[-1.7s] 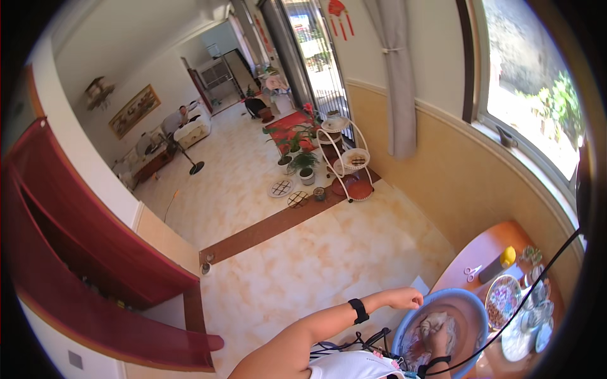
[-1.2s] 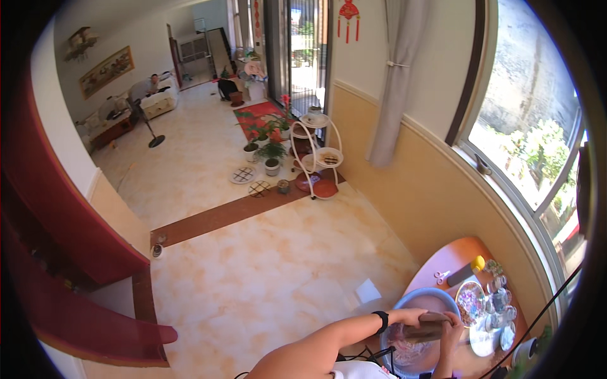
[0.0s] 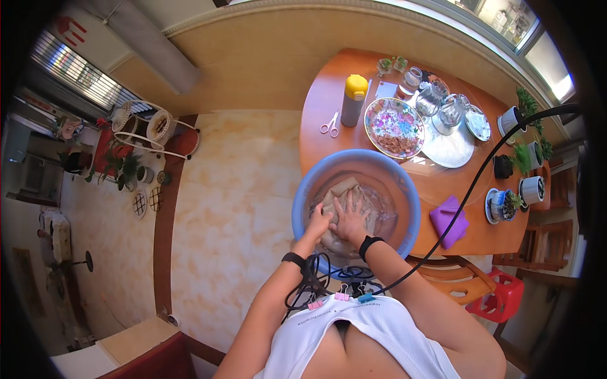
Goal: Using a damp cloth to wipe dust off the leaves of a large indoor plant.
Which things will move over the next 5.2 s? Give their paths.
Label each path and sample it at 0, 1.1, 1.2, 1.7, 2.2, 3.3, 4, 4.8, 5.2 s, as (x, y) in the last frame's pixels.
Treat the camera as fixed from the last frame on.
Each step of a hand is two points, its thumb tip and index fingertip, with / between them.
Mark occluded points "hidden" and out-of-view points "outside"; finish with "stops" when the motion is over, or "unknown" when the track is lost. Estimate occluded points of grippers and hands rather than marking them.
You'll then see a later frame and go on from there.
left hand: (330, 212)/(320, 201) (325, 205)/(324, 201) (333, 206)/(330, 201) (335, 206)/(340, 208) (331, 207)/(332, 213) (325, 203)/(315, 187) (332, 197)/(337, 201) (328, 195)/(319, 186) (326, 206)/(320, 200)
right hand: (331, 224)/(337, 199) (366, 210)/(373, 203) (366, 214)/(376, 208) (350, 211)/(349, 213) (365, 200)/(357, 202) (344, 226)/(351, 204) (325, 218)/(329, 219) (358, 212)/(365, 205) (342, 222)/(343, 212)

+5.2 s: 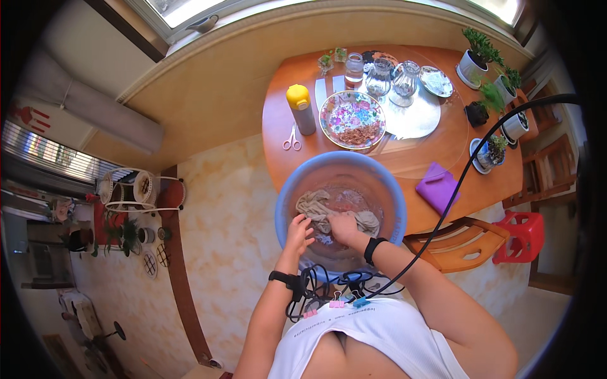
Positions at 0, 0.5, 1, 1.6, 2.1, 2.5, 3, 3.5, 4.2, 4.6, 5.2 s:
beige cloth: (324, 214) (316, 221) (328, 219) (326, 220) (328, 218) (328, 213) (322, 216) (313, 228) (321, 219) (329, 218) (327, 215)
left hand: (309, 219)/(303, 215) (313, 205)/(325, 205) (312, 218)/(312, 210) (294, 212)/(296, 205) (313, 211)/(320, 208) (310, 210)/(313, 212) (306, 203)/(319, 206) (305, 209)/(314, 210) (308, 216)/(304, 209) (331, 213)/(331, 209) (313, 208)/(314, 209)
right hand: (331, 227)/(329, 218) (323, 214)/(313, 211) (347, 201)/(340, 200) (346, 199)/(345, 193) (330, 213)/(336, 201) (330, 213)/(333, 202) (306, 231)/(309, 233) (317, 204)/(319, 208) (322, 225)/(323, 201) (320, 215)/(319, 207) (325, 222)/(322, 216)

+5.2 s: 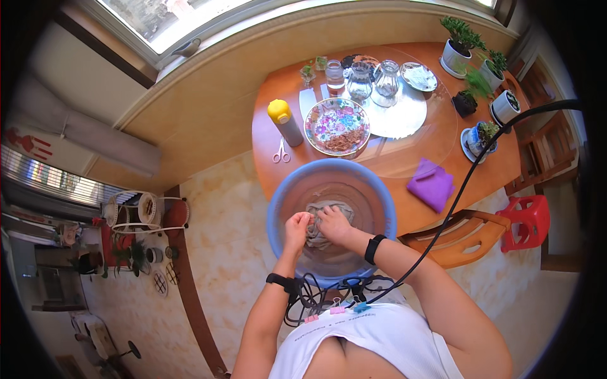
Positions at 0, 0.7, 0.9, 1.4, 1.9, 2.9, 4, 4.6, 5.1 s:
beige cloth: (324, 222) (326, 231) (315, 231) (321, 232) (330, 230) (332, 226) (322, 222) (348, 204) (317, 216)
left hand: (309, 216)/(311, 217) (302, 217)/(305, 214) (302, 215)/(308, 212) (309, 217)/(318, 213) (302, 221)/(301, 212) (333, 240)/(335, 213) (313, 205)/(324, 205) (342, 190)/(342, 185) (298, 208)/(299, 202)
right hand: (324, 229)/(320, 224) (340, 225)/(340, 224) (319, 231)/(315, 231) (321, 221)/(324, 216) (345, 228)/(342, 212) (330, 195)/(316, 212) (315, 202)/(323, 206) (336, 176)/(315, 192) (336, 206)/(326, 205)

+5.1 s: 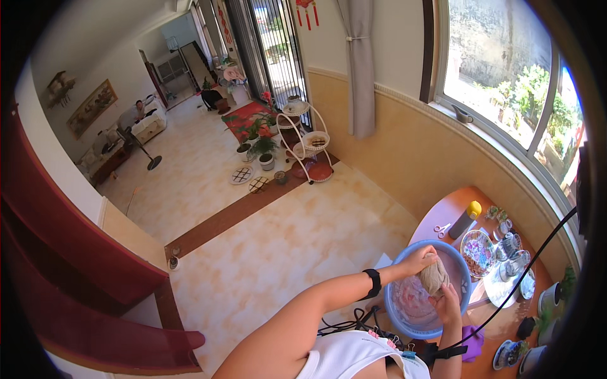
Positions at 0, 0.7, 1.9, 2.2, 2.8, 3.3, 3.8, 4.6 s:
beige cloth: (433, 275) (278, 232) (230, 169) (223, 167) (197, 166) (204, 143) (220, 136) (170, 136)
left hand: (437, 258)/(436, 257) (279, 209)/(296, 215) (211, 163)/(218, 168) (204, 174)/(205, 174) (180, 176)/(179, 176) (182, 162)/(180, 150) (176, 141)/(175, 142) (163, 140)/(160, 142)
right hand: (448, 282)/(440, 277) (272, 218)/(273, 224) (244, 151)/(244, 151) (236, 147)/(236, 146) (214, 145)/(212, 146) (204, 127)/(207, 130) (220, 121)/(221, 122) (175, 136)/(173, 139)

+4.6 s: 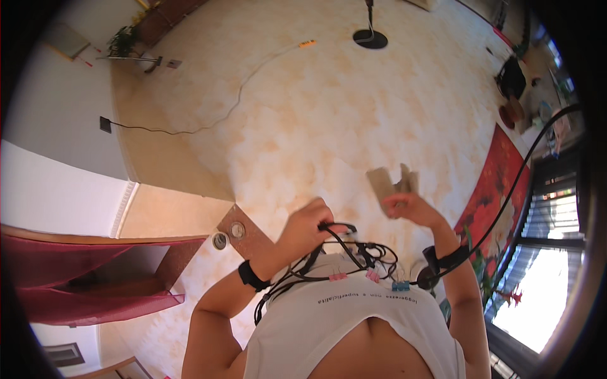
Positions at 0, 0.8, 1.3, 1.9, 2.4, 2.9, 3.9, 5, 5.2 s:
beige cloth: (392, 186) (332, 105) (321, 50) (276, 54) (331, 32) (242, 5) (194, 20) (172, 10) (168, 12)
left hand: (341, 230)/(328, 223) (309, 122)/(312, 108) (297, 86)/(300, 78) (290, 57)/(296, 57) (264, 44)/(270, 42) (223, 18)/(225, 21) (193, 18)/(193, 19) (165, 14)/(168, 15) (161, 17)/(163, 18)
right hand: (391, 214)/(384, 205) (343, 120)/(340, 121) (318, 64)/(305, 67) (308, 36)/(302, 38) (326, 23)/(325, 28) (245, 5)/(243, 9) (205, 4)/(203, 6) (168, 11)/(166, 13) (165, 12)/(164, 14)

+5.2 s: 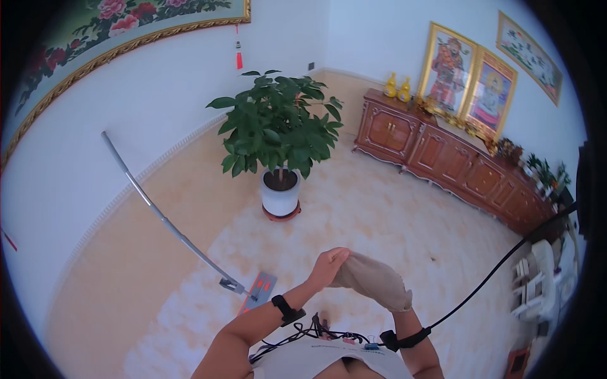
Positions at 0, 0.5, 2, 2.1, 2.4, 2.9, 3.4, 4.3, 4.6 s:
beige cloth: (372, 280) (364, 190) (371, 157) (371, 154) (357, 143) (337, 123) (308, 149) (297, 148) (318, 124)
left hand: (348, 254)/(351, 256) (335, 185)/(333, 182) (371, 151)/(366, 144) (367, 148)/(363, 142) (284, 171)/(287, 175) (286, 151)/(288, 150) (284, 152)/(290, 149) (294, 147)/(292, 146) (281, 150)/(287, 145)
right hand: (368, 276)/(362, 263) (375, 171)/(361, 171) (359, 148)/(353, 148) (355, 151)/(349, 150) (356, 132)/(350, 134) (333, 121)/(325, 121) (303, 153)/(299, 149) (299, 138)/(293, 133) (321, 112)/(315, 112)

